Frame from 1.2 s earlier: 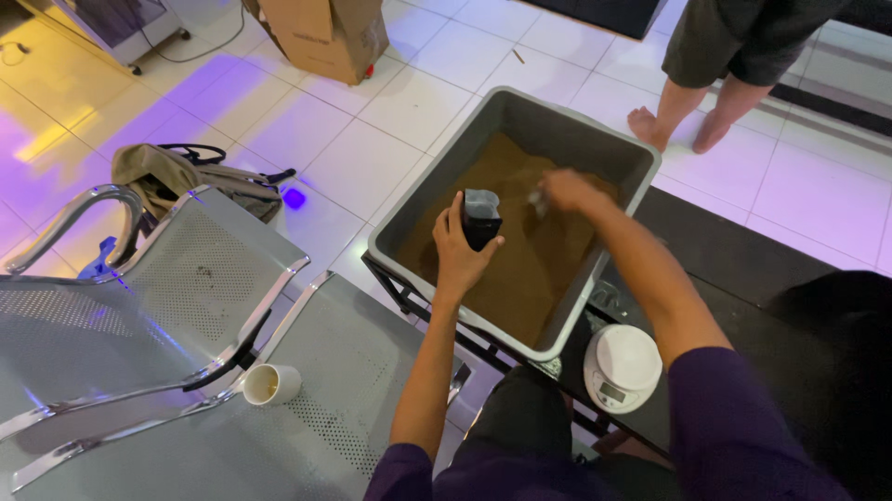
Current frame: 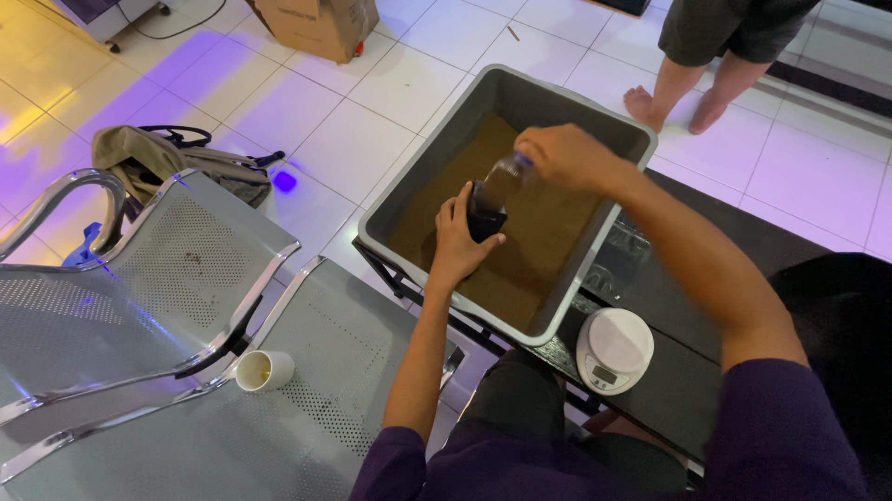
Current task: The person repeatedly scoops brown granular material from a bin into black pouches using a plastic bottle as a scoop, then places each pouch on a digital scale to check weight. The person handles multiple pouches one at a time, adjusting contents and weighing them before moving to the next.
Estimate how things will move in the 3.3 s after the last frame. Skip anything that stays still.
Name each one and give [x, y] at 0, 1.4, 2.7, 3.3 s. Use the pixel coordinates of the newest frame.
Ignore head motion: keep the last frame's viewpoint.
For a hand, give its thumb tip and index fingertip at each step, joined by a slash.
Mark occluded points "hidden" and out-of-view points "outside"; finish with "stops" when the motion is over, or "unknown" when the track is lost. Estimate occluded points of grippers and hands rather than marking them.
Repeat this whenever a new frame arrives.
black pouch: [485, 216] [484, 210] [477, 204] [697, 285]
clear plastic bottle scoop with blue cap: [503, 178] [548, 175] [520, 264] [558, 276]
left hand: [504, 240]/[468, 181] [505, 237]/[468, 181] [505, 226]/[461, 172] [673, 307]/[679, 252]
right hand: [517, 148]/[516, 154] [564, 145]/[565, 165] [496, 248]/[501, 221] [712, 308]/[712, 310]

